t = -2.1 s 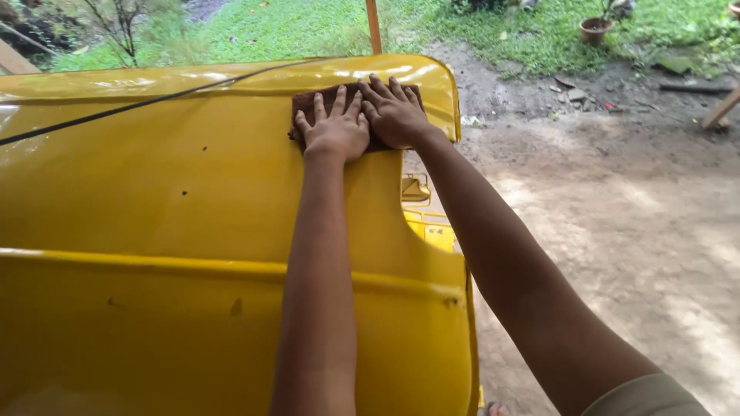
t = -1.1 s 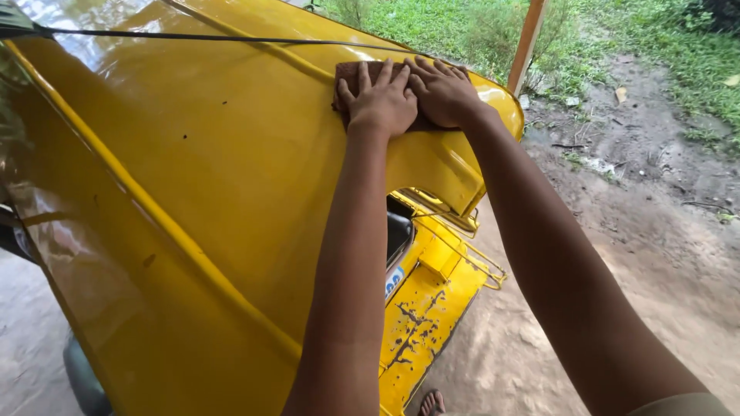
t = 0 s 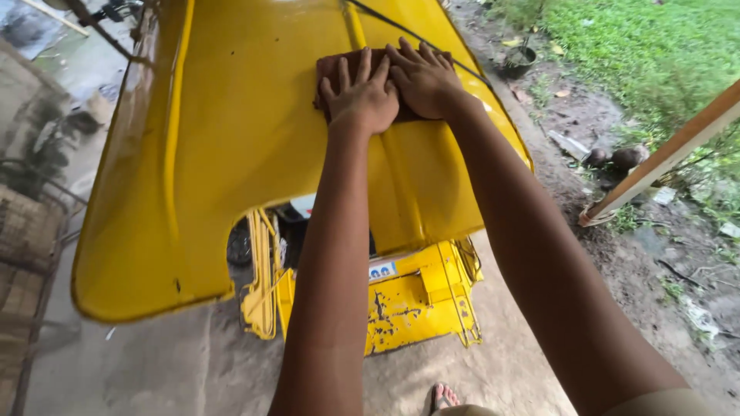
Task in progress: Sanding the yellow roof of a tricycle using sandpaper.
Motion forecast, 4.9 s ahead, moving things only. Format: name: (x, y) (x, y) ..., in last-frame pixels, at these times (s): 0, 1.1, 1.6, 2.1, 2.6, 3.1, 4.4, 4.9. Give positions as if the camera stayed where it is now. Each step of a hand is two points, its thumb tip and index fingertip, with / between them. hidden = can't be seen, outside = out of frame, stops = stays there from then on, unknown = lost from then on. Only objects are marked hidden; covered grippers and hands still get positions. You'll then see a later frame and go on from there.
brown sandpaper sheet: (387, 88) (418, 167) (393, 73) (411, 100) (447, 190) (416, 121) (519, 128) (401, 68)
left hand: (389, 83)/(384, 53) (426, 173)/(416, 129) (396, 66)/(387, 40) (419, 96)/(404, 66) (450, 195)/(435, 156) (423, 119)/(404, 87) (526, 125)/(494, 106) (413, 51)/(374, 52)
right hand: (394, 74)/(390, 48) (425, 158)/(422, 115) (400, 55)/(391, 32) (420, 83)/(409, 54) (452, 185)/(442, 141) (424, 108)/(409, 75) (528, 112)/(496, 91) (400, 53)/(369, 50)

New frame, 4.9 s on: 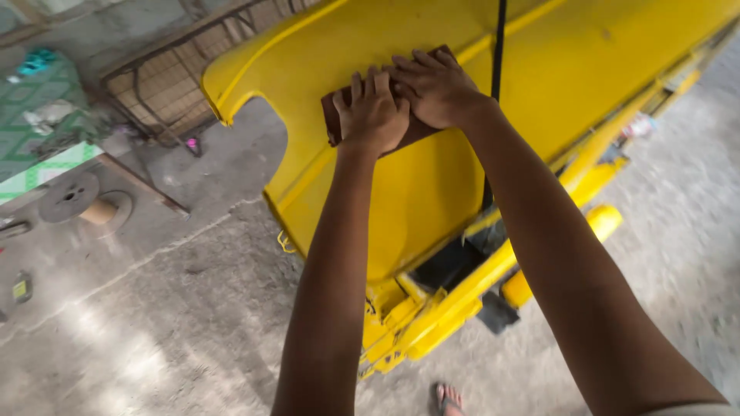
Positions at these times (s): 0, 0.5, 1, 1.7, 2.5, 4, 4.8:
brown sandpaper sheet: (393, 102) (397, 80) (405, 158) (409, 137) (418, 44) (608, 39) (617, 31)
left hand: (402, 96)/(380, 69) (400, 75)/(384, 51) (408, 163)/(390, 126) (414, 138)/(398, 104) (424, 41)/(407, 22) (612, 43)/outside (623, 27)/outside
right hand: (397, 89)/(391, 66) (396, 71)/(389, 46) (409, 148)/(398, 113) (412, 125)/(405, 93) (419, 33)/(409, 13) (616, 31)/(612, 3) (627, 23)/outside

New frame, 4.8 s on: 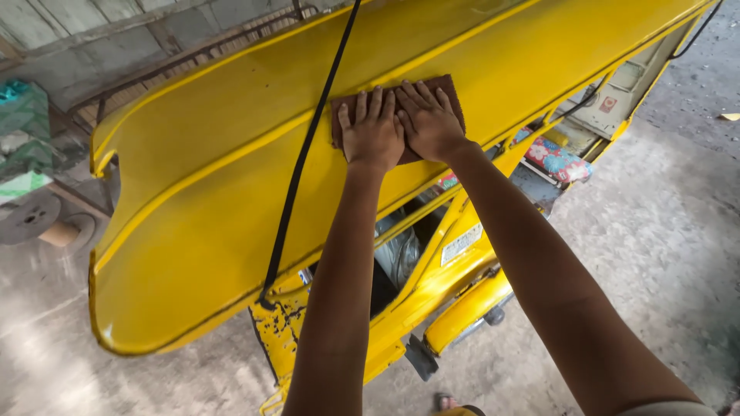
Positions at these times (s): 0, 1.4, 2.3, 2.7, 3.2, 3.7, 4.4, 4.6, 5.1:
brown sandpaper sheet: (398, 121) (422, 98) (458, 71) (469, 21) (484, 39) (508, 88) (482, 21) (476, 21) (411, 90)
left hand: (397, 120)/(390, 93) (420, 97)/(408, 75) (459, 71)/(446, 51) (471, 16)/(456, 2) (484, 40)/(469, 23) (508, 89)/(498, 65) (481, 14)/(465, 4) (474, 19)/(458, 9) (410, 91)/(393, 73)
right hand: (400, 117)/(398, 90) (425, 92)/(414, 69) (461, 64)/(452, 44) (467, 12)/(458, 1) (489, 33)/(477, 15) (514, 82)/(506, 55) (484, 10)/outside (476, 11)/(464, 1) (411, 85)/(396, 64)

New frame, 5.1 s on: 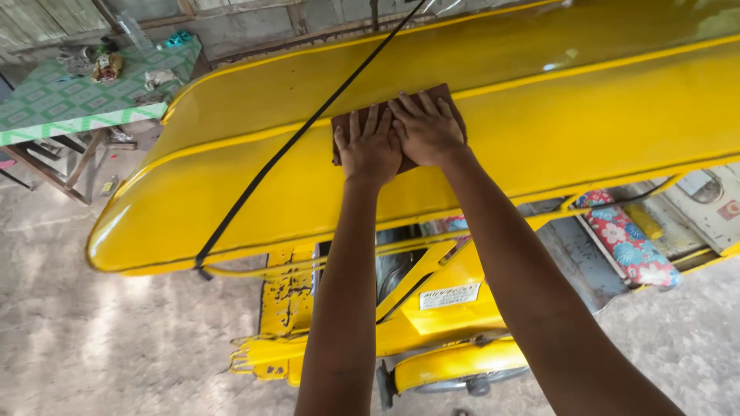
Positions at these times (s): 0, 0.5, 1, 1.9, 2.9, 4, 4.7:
brown sandpaper sheet: (399, 131) (389, 148) (420, 89) (516, 140) (591, 51) (611, 106) (618, 45)
left hand: (393, 131)/(388, 108) (384, 146)/(379, 121) (418, 84)/(412, 68) (516, 143)/(515, 111) (590, 45)/(579, 30) (612, 107)/(611, 77) (622, 41)/(610, 25)
right hand: (397, 126)/(394, 101) (388, 140)/(387, 115) (420, 81)/(418, 65) (521, 134)/(524, 103) (596, 38)/(587, 26) (618, 103)/(621, 71) (615, 48)/(609, 31)

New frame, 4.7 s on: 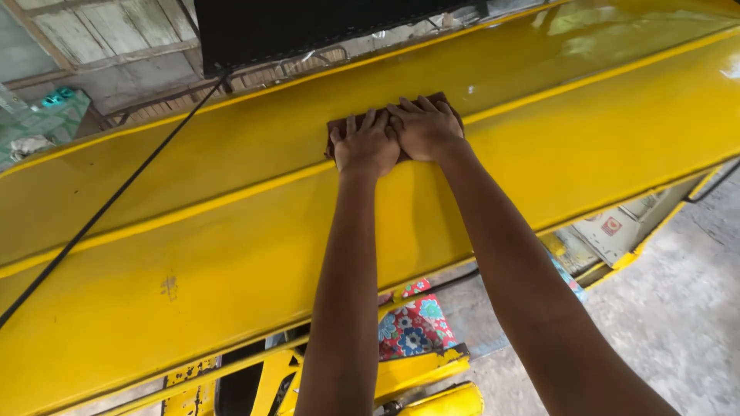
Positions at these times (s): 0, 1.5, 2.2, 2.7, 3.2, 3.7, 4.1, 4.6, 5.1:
brown sandpaper sheet: (395, 131) (484, 122) (496, 121) (509, 182) (526, 144) (554, 79) (556, 93) (571, 147) (586, 148)
left hand: (390, 132)/(384, 110) (483, 121)/(476, 98) (494, 123)/(487, 99) (510, 186)/(509, 150) (527, 147)/(523, 114) (557, 77)/(546, 60) (557, 92)/(546, 73) (573, 150)/(569, 117) (589, 150)/(586, 117)
right hand: (390, 136)/(391, 114) (486, 114)/(486, 92) (499, 116)/(498, 93) (514, 177)/(519, 141) (531, 137)/(534, 107) (557, 71)/(550, 56) (560, 88)/(555, 67) (579, 143)/(580, 107) (596, 139)/(597, 105)

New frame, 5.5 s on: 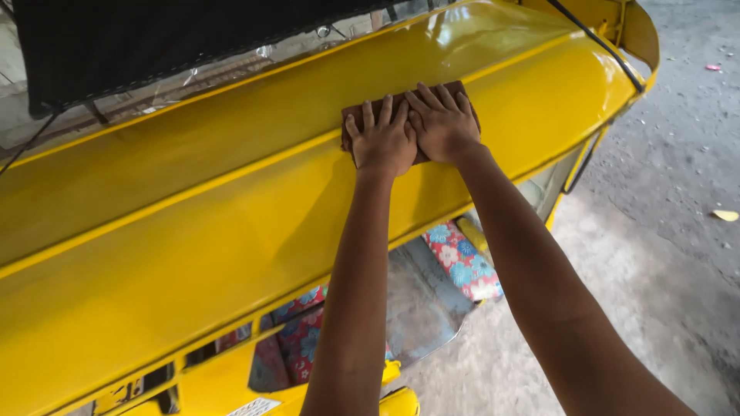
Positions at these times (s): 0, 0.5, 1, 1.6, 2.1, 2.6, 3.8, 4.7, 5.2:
brown sandpaper sheet: (410, 125) (425, 81) (433, 109) (457, 153) (476, 94) (491, 56) (527, 105) (541, 27) (568, 44)
left hand: (408, 123)/(404, 97) (425, 78)/(415, 63) (432, 110)/(425, 87) (459, 151)/(455, 119) (477, 97)/(470, 71) (493, 53)/(482, 37) (531, 109)/(526, 78) (547, 19)/(533, 7) (571, 43)/(561, 24)
right hand: (411, 116)/(409, 91) (425, 75)/(421, 57) (435, 104)/(434, 78) (461, 148)/(464, 114) (478, 90)/(477, 64) (493, 49)/(488, 31) (533, 96)/(534, 67) (544, 17)/(537, 3) (576, 35)/(570, 16)

